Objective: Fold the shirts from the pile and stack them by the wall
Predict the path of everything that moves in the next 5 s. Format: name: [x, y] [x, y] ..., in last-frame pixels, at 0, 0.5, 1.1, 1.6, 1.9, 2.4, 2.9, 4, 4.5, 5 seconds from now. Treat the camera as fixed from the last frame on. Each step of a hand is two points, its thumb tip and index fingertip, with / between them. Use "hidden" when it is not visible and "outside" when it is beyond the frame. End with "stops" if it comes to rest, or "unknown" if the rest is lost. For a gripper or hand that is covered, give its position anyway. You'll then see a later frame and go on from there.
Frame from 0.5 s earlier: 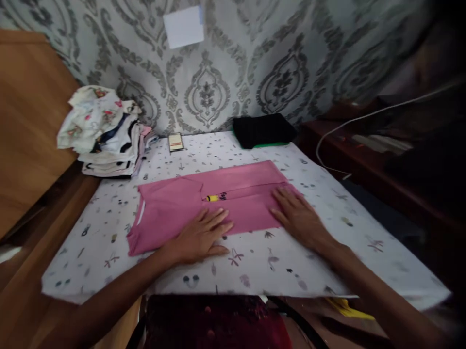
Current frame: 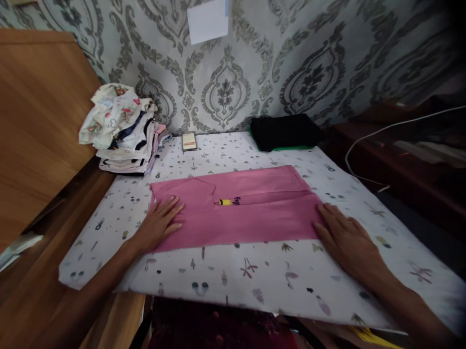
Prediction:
pink shirt: [232, 207] [218, 211] [236, 208] [227, 209] [223, 209] [217, 208] [219, 207] [228, 206] [225, 207] [223, 208]
left hand: [182, 224]/[185, 204] [179, 199]/[180, 186] [157, 182]/[157, 181] [153, 185]/[156, 185] [154, 184]/[156, 184] [142, 237]/[138, 241] [139, 236]/[135, 244] [173, 226]/[173, 200] [155, 195]/[158, 185] [159, 184]/[155, 185]
right hand: [315, 225]/[316, 206] [322, 222]/[321, 206] [170, 255]/[168, 251] [141, 244]/[143, 250] [142, 246]/[141, 251] [170, 194]/[169, 196] [172, 187]/[171, 188] [207, 179]/[206, 181] [174, 201]/[175, 197] [147, 243]/[144, 242]

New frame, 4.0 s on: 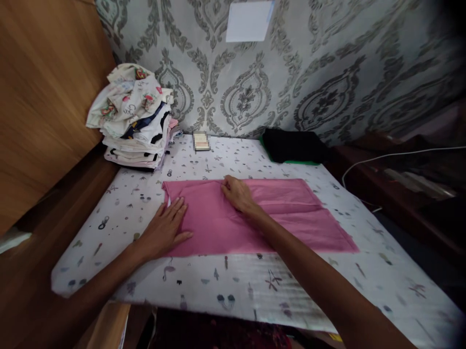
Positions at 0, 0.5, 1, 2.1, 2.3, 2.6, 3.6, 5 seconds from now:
pink shirt: [251, 216] [250, 217] [245, 217] [291, 220] [288, 220] [288, 220] [288, 221] [285, 218]
left hand: [190, 233]/[190, 204] [172, 197]/[171, 185] [171, 184]/[166, 184] [273, 173]/[267, 173] [272, 177]/[267, 178] [269, 185]/[269, 180] [237, 267]/[248, 247] [271, 287]/[267, 242]
right hand: [226, 185]/[223, 186] [194, 206]/[193, 200] [165, 252]/[160, 250] [310, 244]/[318, 244] [305, 237]/[305, 235] [301, 234]/[298, 234] [305, 239]/[298, 224] [250, 192]/[252, 181]

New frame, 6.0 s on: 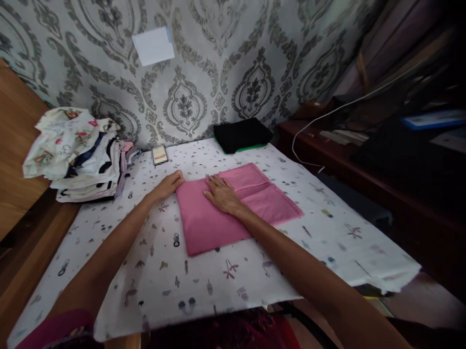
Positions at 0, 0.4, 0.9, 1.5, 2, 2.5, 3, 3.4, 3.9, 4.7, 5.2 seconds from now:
pink shirt: [230, 207] [230, 206] [228, 208] [226, 209] [227, 208] [230, 206] [262, 197] [269, 199] [268, 192] [257, 201] [256, 202]
left hand: [185, 179]/[180, 183] [181, 177]/[177, 180] [178, 195]/[174, 198] [182, 195]/[179, 198] [183, 196]/[178, 198] unknown
right hand: [204, 191]/[206, 180] [204, 191]/[206, 180] [212, 185]/[207, 184] [240, 229]/[241, 225] [247, 221]/[245, 219] [196, 247]/[196, 241] [267, 223]/[260, 216] [297, 206]/[303, 206] [310, 200]/[307, 192] [251, 169]/[248, 163] [250, 170]/[247, 164]

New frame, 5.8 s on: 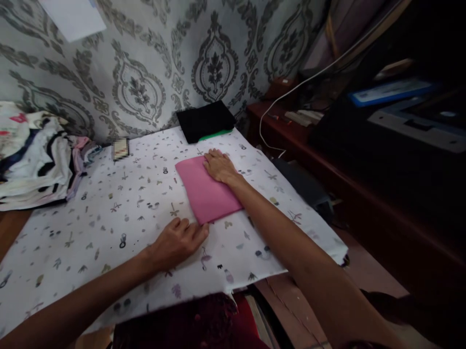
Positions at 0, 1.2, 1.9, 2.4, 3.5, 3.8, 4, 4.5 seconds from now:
pink shirt: [210, 188] [189, 198] [190, 185] [207, 115] [214, 118] stops
cream floral garment: [13, 124] [13, 124] [13, 124] [13, 124] [13, 124] [13, 124] [13, 124] outside
right hand: [205, 162]/[204, 156] [210, 170]/[211, 166] [198, 147]/[201, 148] [225, 88]/[222, 87] unknown

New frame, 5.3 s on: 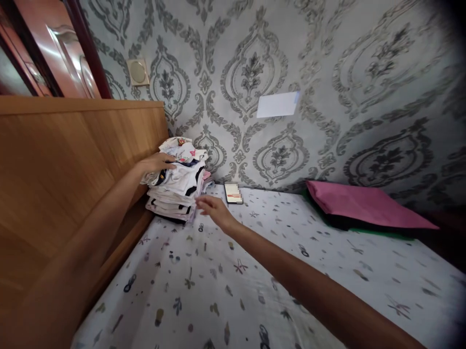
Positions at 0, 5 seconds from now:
cream floral garment: [177, 153] [168, 157]
left hand: [176, 167]/[176, 166] [197, 255]/[202, 243]
right hand: [198, 202]/[196, 202] [281, 299]/[258, 300]

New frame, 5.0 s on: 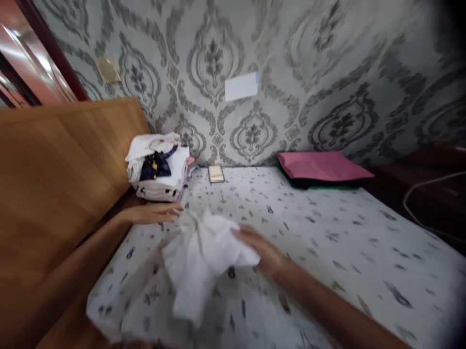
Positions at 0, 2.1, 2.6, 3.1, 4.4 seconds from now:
white FILA T-shirt: [204, 257] [304, 333] [361, 314] [264, 227] [254, 237]
left hand: [176, 221]/[183, 214] [238, 261]/[233, 250] [173, 288]/[180, 271] [175, 180]/[178, 173] [170, 245]/[165, 246]
right hand: [229, 234]/[220, 242] outside unknown

